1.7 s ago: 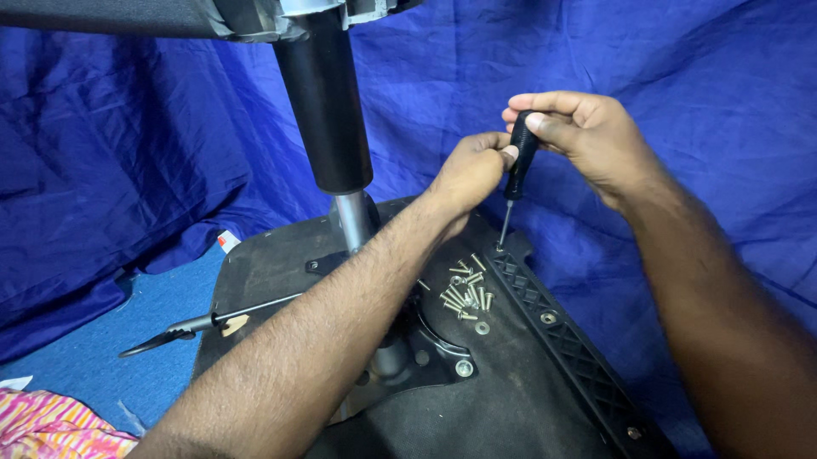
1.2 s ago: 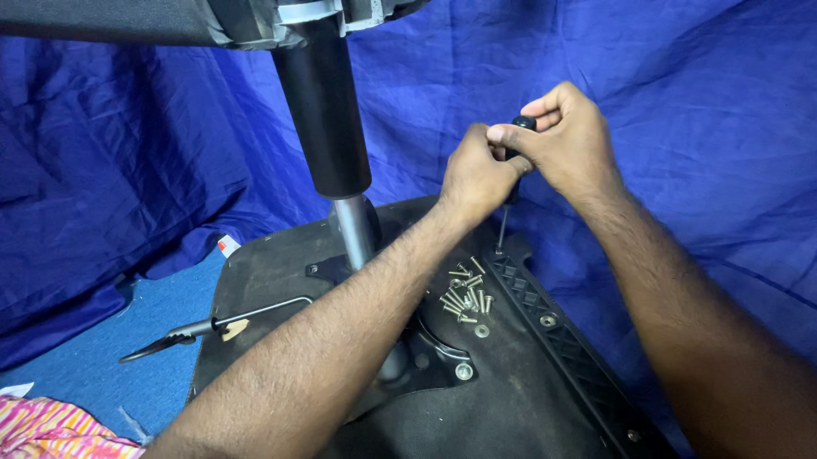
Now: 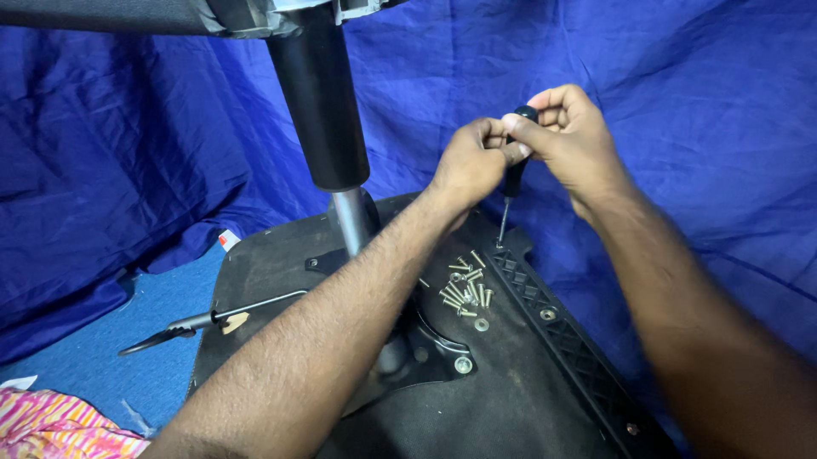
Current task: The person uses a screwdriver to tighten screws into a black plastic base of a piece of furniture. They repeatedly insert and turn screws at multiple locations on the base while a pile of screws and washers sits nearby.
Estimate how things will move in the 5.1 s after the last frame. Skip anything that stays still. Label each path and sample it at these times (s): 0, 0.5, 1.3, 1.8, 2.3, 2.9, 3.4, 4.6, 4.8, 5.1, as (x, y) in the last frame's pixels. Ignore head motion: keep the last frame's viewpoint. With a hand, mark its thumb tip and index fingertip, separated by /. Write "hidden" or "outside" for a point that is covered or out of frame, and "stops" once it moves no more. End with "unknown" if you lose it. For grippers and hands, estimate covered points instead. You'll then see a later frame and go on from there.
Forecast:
left hand: (531, 143)/(527, 134) (518, 148)/(524, 143) (519, 147)/(530, 142) (545, 160)/(506, 138) (524, 144)/(529, 138) (531, 152)/(498, 117) (519, 147)/(511, 122) (533, 150)/(518, 130) (538, 160)/(507, 137) (528, 148)/(528, 143)
right hand: (512, 120)/(526, 105) (532, 121)/(521, 96) (544, 115)/(526, 94) (514, 124)/(534, 108) (537, 125)/(516, 103) (503, 130)/(532, 108) (528, 122)/(511, 104) (524, 127)/(525, 102) (514, 135)/(538, 113) (534, 114)/(532, 96)

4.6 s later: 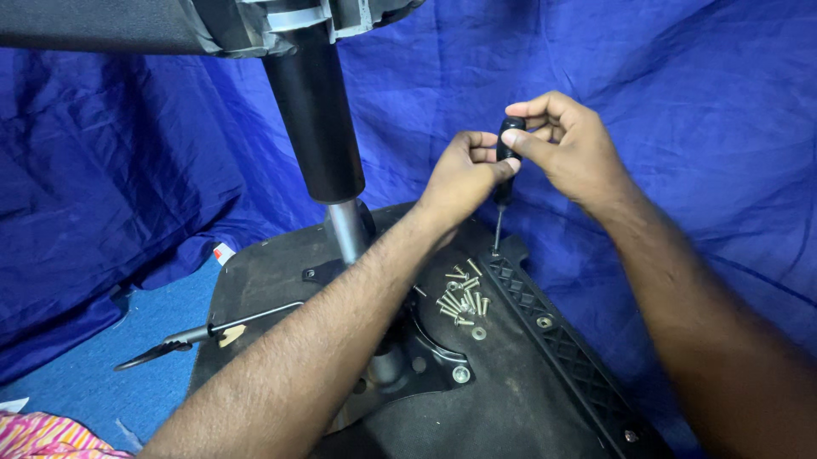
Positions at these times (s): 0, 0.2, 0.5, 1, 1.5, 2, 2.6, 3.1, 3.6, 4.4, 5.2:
left hand: (517, 160)/(502, 140) (522, 169)/(492, 147) (512, 158)/(513, 152) (518, 161)/(508, 148) (525, 169)/(498, 160) (516, 168)/(493, 142) (508, 151)/(478, 118) (505, 149)/(489, 119) (501, 146)/(489, 119) (515, 161)/(487, 124) (516, 155)/(489, 126)
right hand: (507, 138)/(508, 113) (498, 145)/(521, 123) (517, 125)/(514, 108) (506, 138)/(508, 117) (506, 132)/(516, 119) (516, 136)/(505, 110) (510, 126)/(505, 96) (512, 120)/(493, 99) (505, 120)/(492, 93) (484, 135)/(505, 110) (510, 132)/(503, 109)

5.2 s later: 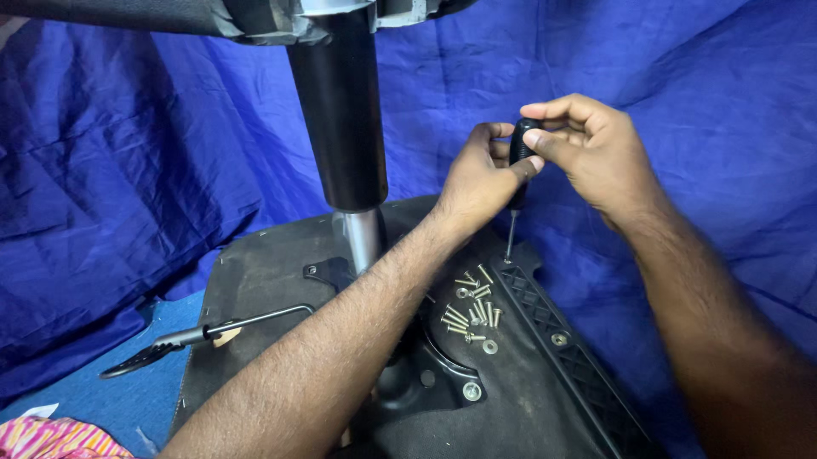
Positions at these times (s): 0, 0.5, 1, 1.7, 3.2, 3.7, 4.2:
black-handled screwdriver: (518, 187) (542, 187) (539, 188) (519, 190) (516, 187) (510, 184) (505, 186)
left hand: (539, 162)/(511, 131) (551, 163)/(528, 130) (550, 170)/(524, 129) (525, 163)/(509, 137) (534, 168)/(497, 126) (506, 160)/(496, 134) (521, 169)/(495, 137)
right hand: (534, 138)/(527, 114) (551, 130)/(563, 109) (547, 135)/(560, 115) (544, 141)/(525, 118) (516, 136)/(528, 114) (516, 140)/(510, 112) (505, 134)/(503, 118)

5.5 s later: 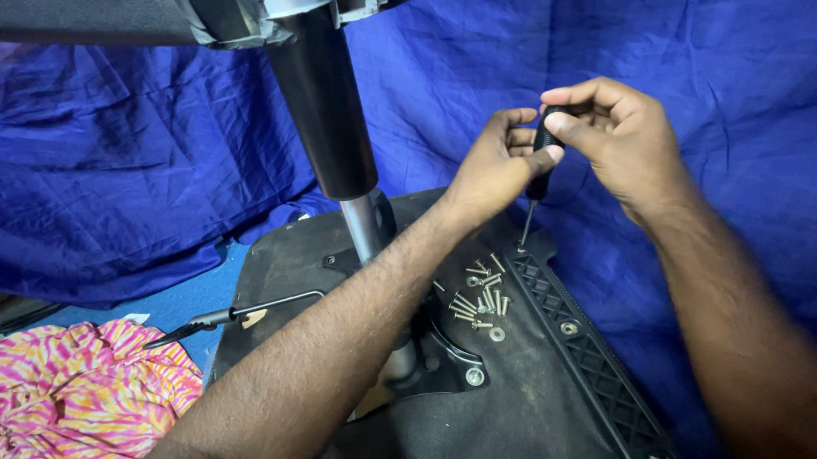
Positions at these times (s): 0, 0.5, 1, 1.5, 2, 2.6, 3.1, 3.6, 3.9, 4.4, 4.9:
left hand: (560, 149)/(535, 111) (562, 151)/(540, 110) (576, 160)/(534, 105) (556, 148)/(537, 110) (573, 160)/(531, 106) (545, 147)/(538, 122) (564, 157)/(530, 111) (550, 149)/(528, 115) (570, 162)/(524, 106) (546, 150)/(528, 115) (554, 161)/(518, 116)
right hand: (551, 118)/(545, 95) (575, 110)/(565, 97) (557, 123)/(562, 100) (584, 118)/(566, 96) (550, 121)/(563, 102) (569, 124)/(554, 98) (546, 125)/(567, 99) (565, 122)/(550, 94) (546, 127)/(556, 107) (563, 124)/(542, 102) (533, 132)/(542, 111)

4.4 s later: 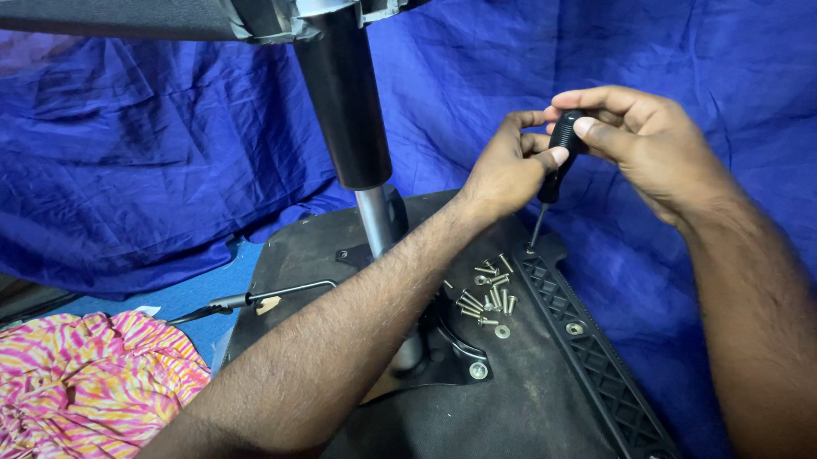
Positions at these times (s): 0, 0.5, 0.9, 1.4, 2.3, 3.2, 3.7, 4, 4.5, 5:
black-handled screwdriver: (553, 177) (551, 181) (554, 181) (573, 180) (571, 178) (569, 179) (567, 176) (568, 172) (560, 176) (562, 178)
small metal screw: (530, 250) (533, 253) (530, 253) (542, 252) (545, 252) (539, 251) (541, 249) (547, 246) stops
left hand: (563, 151)/(546, 117) (571, 162)/(536, 117) (570, 156)/(551, 121) (600, 163)/(558, 111) (601, 160)/(561, 105) (595, 162)/(549, 106) (580, 147)/(559, 111) (585, 157)/(553, 114) (577, 151)/(554, 117) (582, 159)/(550, 105)
right hand: (582, 125)/(562, 103) (552, 133)/(561, 112) (583, 129)/(568, 110) (590, 124)/(605, 109) (583, 123)/(589, 105) (579, 122)/(592, 103) (600, 117)/(574, 101) (576, 117)/(577, 93) (578, 127)/(560, 99) (551, 132)/(576, 106)

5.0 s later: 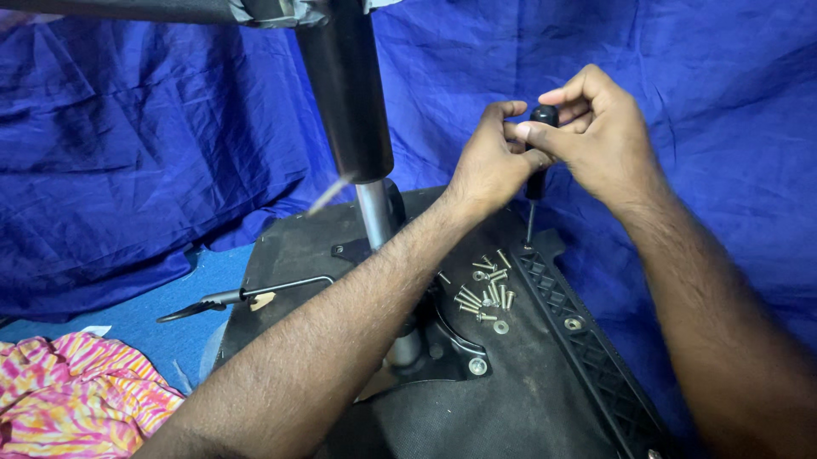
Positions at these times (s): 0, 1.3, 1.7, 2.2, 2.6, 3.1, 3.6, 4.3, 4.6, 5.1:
black-handled screwdriver: (537, 175) (530, 175) (531, 171) (525, 170) (528, 171) (540, 180) (571, 207) (606, 206) (652, 186) (633, 204)
small metal screw: (503, 259) (503, 259) (503, 259) (503, 259) (503, 259) (503, 259) (501, 260) (518, 234) (569, 280) (578, 301)
left hand: (556, 155)/(522, 104) (536, 145)/(520, 113) (545, 152)/(509, 107) (535, 144)/(512, 111) (521, 154)/(507, 130) (487, 214)/(480, 206) (494, 254)/(472, 245) (501, 227)/(497, 226) (551, 271)/(551, 256) (567, 302)/(571, 298)
right hand: (525, 130)/(547, 104) (548, 125)/(529, 106) (531, 124)/(534, 100) (546, 119)/(534, 99) (527, 129)/(527, 95) (540, 144)/(536, 130) (585, 176)/(574, 159) (625, 173)/(615, 151) (693, 126)/(686, 107) (657, 155)/(654, 125)

